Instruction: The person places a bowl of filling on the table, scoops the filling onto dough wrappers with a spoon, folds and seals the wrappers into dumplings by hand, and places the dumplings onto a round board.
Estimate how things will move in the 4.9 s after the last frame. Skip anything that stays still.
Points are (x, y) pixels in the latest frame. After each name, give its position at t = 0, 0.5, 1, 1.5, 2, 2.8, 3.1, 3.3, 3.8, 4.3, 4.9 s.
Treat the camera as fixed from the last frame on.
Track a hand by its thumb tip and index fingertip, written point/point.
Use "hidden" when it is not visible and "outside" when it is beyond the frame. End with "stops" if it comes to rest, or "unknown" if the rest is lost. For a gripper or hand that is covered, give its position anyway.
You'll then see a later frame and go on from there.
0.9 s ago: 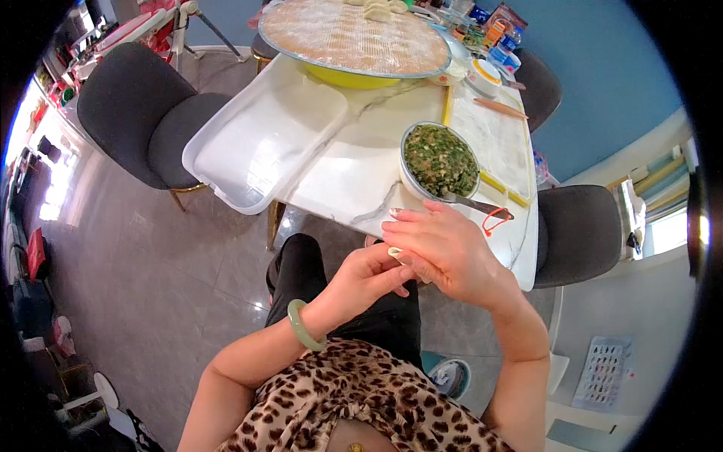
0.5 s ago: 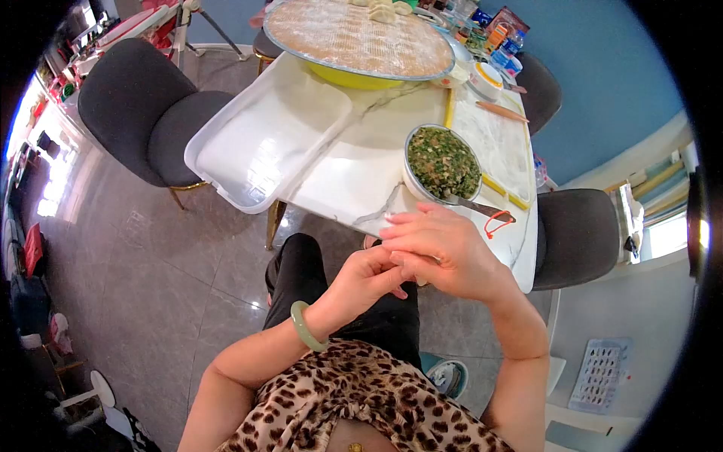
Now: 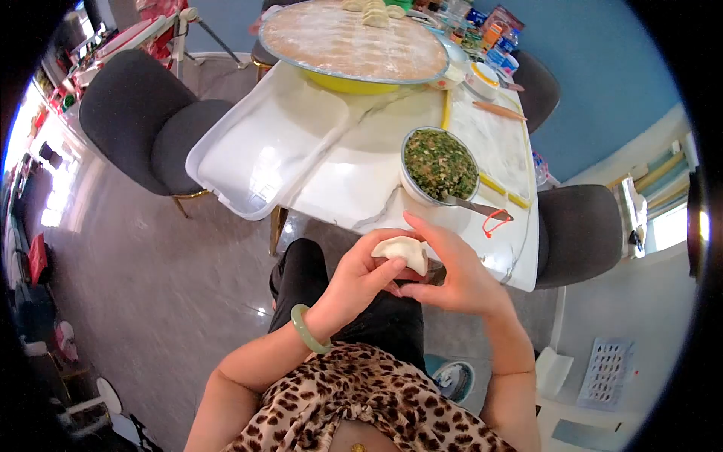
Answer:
white dumpling: (401, 253) (413, 270) (407, 274) (400, 273) (404, 279) (397, 282) (406, 272) (411, 272) (397, 258) (391, 281) (389, 284)
left hand: (393, 241)/(398, 221) (405, 267)/(397, 235) (405, 266)/(401, 237) (400, 267)/(395, 240) (405, 270)/(400, 246) (406, 275)/(404, 239) (403, 262)/(402, 230) (411, 263)/(415, 240) (383, 222)/(398, 230) (378, 243)/(389, 250) (376, 239)/(390, 257)
right hand: (397, 266)/(397, 197) (411, 268)/(420, 223) (412, 266)/(423, 223) (405, 265)/(410, 218) (410, 278)/(398, 229) (398, 281)/(388, 236) (399, 264)/(400, 204) (434, 243)/(403, 201) (404, 222)/(375, 211) (392, 243)/(372, 234) (390, 242)/(366, 234)

